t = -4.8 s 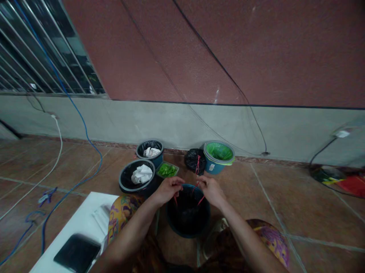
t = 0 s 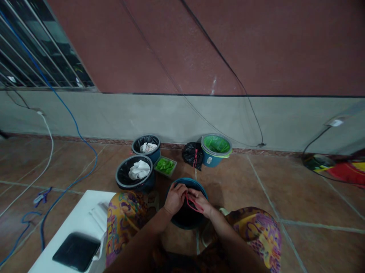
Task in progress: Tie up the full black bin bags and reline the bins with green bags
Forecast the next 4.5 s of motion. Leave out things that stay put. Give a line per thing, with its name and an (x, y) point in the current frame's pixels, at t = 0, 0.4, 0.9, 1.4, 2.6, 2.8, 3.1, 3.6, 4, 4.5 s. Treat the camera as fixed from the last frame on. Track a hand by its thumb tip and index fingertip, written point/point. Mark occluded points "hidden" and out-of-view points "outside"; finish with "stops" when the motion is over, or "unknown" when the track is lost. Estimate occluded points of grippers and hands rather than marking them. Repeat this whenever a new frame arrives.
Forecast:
left hand: (184, 192)/(188, 194) (187, 194)/(187, 196) (181, 196)/(182, 199) (188, 193)/(187, 198) (186, 196)/(185, 194) (186, 199)/(187, 197) (184, 199)/(190, 196) (183, 196)/(185, 195) (184, 200)/(184, 204) (179, 204)/(182, 206)
right hand: (186, 196)/(182, 194) (192, 191)/(189, 193) (199, 194)/(196, 197) (189, 194)/(185, 195) (194, 206)/(193, 213) (197, 209)/(196, 215) (193, 195)/(187, 194) (185, 197)/(183, 199) (191, 198)/(187, 202) (195, 200)/(193, 199)

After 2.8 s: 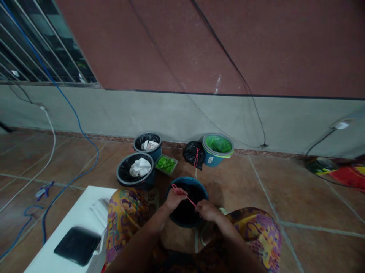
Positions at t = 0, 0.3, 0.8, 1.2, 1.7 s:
left hand: (186, 197)/(187, 196) (185, 198)/(191, 195) (184, 194)/(186, 193) (184, 199)/(185, 203) (179, 202)/(182, 205)
right hand: (197, 208)/(196, 214) (193, 194)/(187, 193) (186, 196)/(184, 197) (191, 197)/(188, 200) (195, 199)/(193, 198)

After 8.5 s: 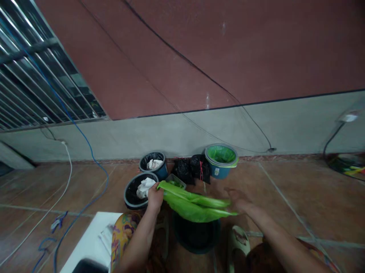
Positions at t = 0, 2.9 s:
green plastic bin bag: (194, 206) (217, 224)
left hand: (163, 188)/(165, 184) (179, 212)/(179, 212)

